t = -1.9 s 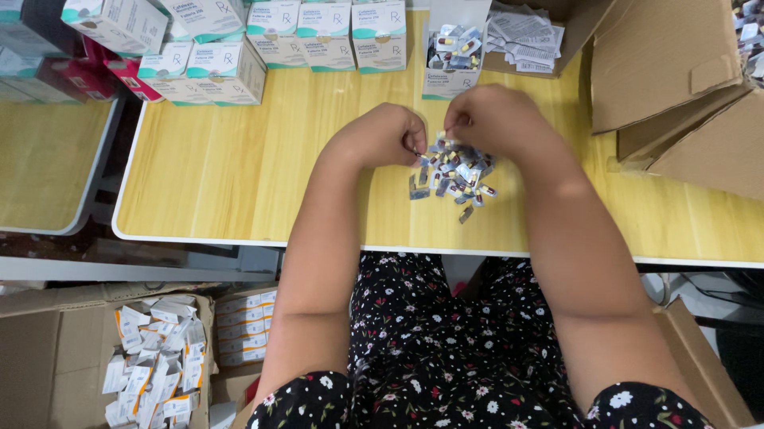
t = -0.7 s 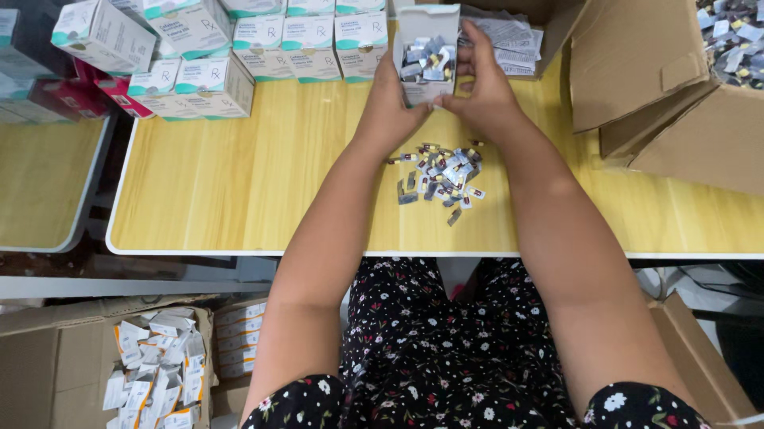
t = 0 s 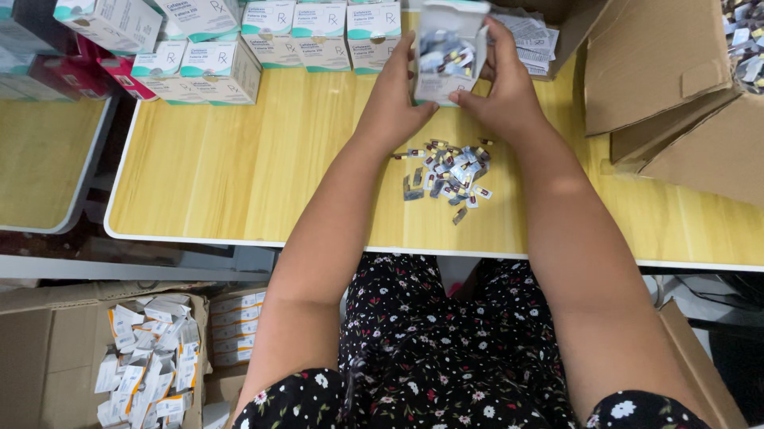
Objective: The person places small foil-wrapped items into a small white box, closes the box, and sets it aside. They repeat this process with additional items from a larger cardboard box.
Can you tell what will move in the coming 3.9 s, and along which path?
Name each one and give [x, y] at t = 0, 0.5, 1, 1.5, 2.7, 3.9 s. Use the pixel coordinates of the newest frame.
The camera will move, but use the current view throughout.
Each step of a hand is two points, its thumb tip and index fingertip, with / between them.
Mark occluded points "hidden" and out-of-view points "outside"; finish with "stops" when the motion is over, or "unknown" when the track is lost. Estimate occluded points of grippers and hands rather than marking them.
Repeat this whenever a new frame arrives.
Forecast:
white and teal medicine box filled with foil packets: [448, 62] [445, 70] [447, 70] [446, 79] stops
left hand: [435, 106]/[407, 32] [437, 102]/[405, 42] [436, 105]/[416, 54] [437, 105]/[435, 63] [438, 105]/[441, 76] [435, 97]/[428, 73]
right hand: [450, 101]/[481, 22] [451, 99]/[482, 26] [452, 99]/[482, 33] [465, 71]/[475, 63] [451, 94]/[454, 82] [445, 100]/[444, 80]

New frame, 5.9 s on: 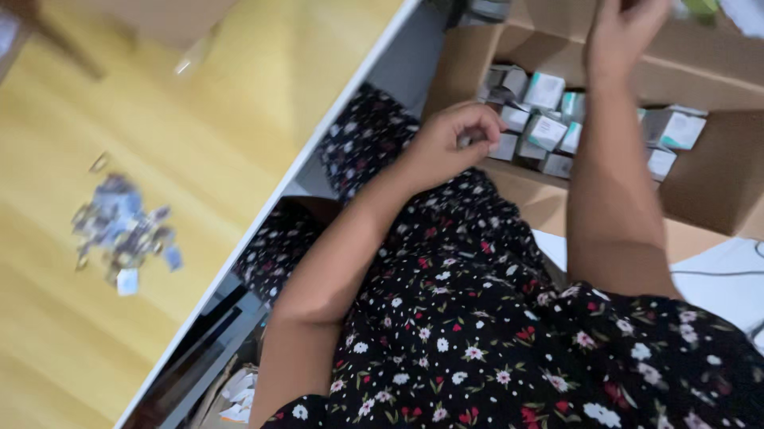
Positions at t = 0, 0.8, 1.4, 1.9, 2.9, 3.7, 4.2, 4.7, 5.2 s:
empty white and teal medicine box: hidden hidden [507, 148] [516, 145] [42, 258] [67, 248] [59, 266] [73, 251] [73, 214]
left hand: [493, 142]/[489, 135] [498, 127]/[496, 127] [489, 126]/[486, 124] [524, 191]/[507, 126] outside [2, 257]/[12, 238] [109, 270]/outside [108, 269]/[10, 295] [103, 239]/outside
right hand: [589, 2]/outside [552, 156]/[581, 116] [519, 134]/[503, 142] [552, 143]/[493, 109] [77, 267]/outside [108, 271]/outside [113, 266]/[18, 258] [76, 208]/[48, 183] [93, 173]/[56, 166]

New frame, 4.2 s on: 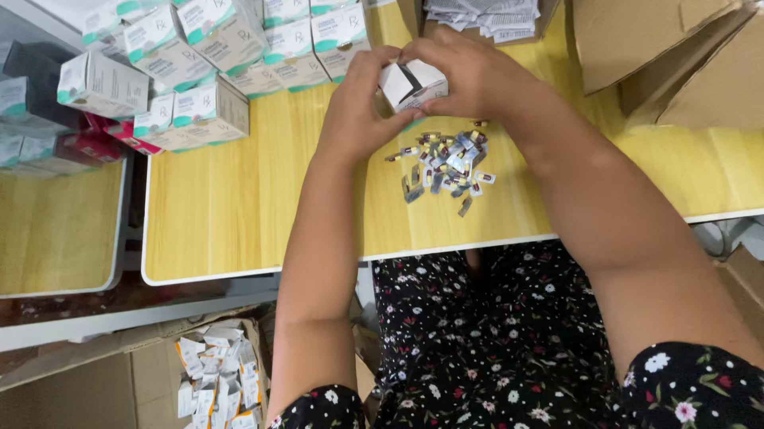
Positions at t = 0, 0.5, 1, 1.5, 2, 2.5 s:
empty white and teal medicine box: [414, 88] [411, 91] [417, 75] [412, 57] stops
pile of foil-wrapped capsules: [446, 163] [446, 163] [446, 163] [446, 163] [463, 150] [503, 115]
left hand: [420, 117]/[397, 56] [414, 117]/[373, 80] [412, 103]/[364, 37] [404, 130]/[352, 49] [474, 223]/[459, 122] [515, 142]/[516, 114]
right hand: [425, 117]/[408, 64] [433, 72]/[440, 47] [447, 65]/[440, 44] [483, 34]/[481, 27] outside outside

